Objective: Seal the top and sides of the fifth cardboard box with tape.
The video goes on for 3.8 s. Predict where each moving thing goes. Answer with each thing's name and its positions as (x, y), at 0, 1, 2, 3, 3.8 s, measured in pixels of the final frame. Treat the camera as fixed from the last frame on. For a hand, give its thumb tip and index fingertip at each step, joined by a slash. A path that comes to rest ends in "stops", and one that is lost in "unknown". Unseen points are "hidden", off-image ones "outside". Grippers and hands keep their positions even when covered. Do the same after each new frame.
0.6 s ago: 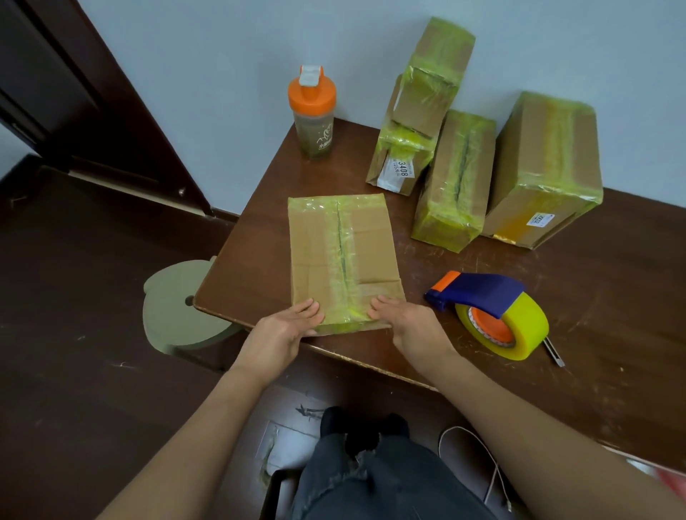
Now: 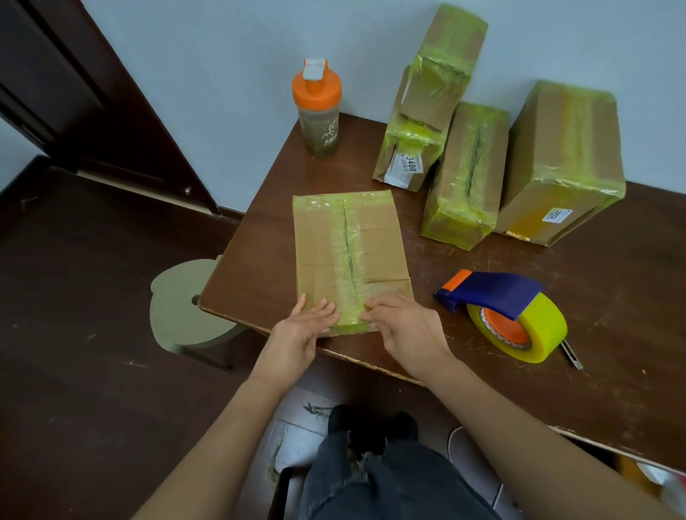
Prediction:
taped cardboard box: (350, 258) (347, 256) (346, 261) (350, 273) (341, 277)
left hand: (310, 330)/(333, 308) (324, 301)/(307, 283) (336, 314)/(320, 324) (278, 246)/(280, 266) (275, 215)/(283, 218)
right hand: (377, 330)/(362, 320) (340, 306)/(404, 267) (395, 282)/(434, 276) (415, 268)/(416, 263) (400, 231)/(395, 233)

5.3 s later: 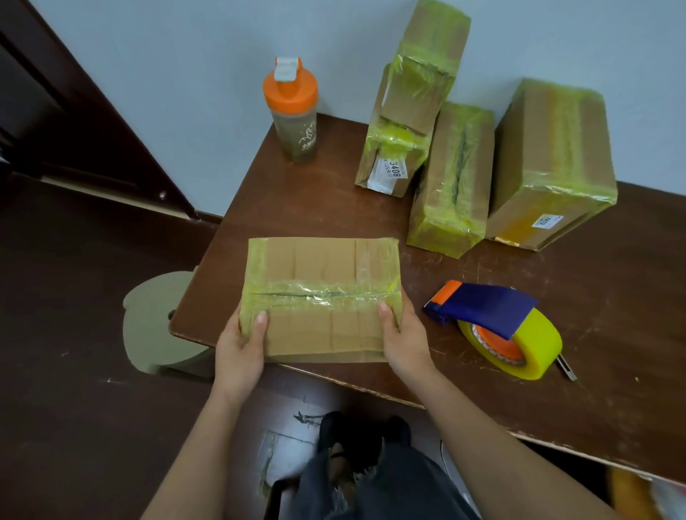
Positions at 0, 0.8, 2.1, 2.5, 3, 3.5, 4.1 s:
taped cardboard box: (323, 297) (313, 219) outside outside outside (650, 210) (628, 207)
left hand: (264, 312)/(266, 299) (248, 191)/(203, 198) outside outside (673, 243)/(655, 225) (623, 260)/(573, 233) (596, 264)/(582, 253)
right hand: (382, 300)/(393, 285) (409, 214)/(448, 205) outside outside outside outside (670, 256)/(675, 247)

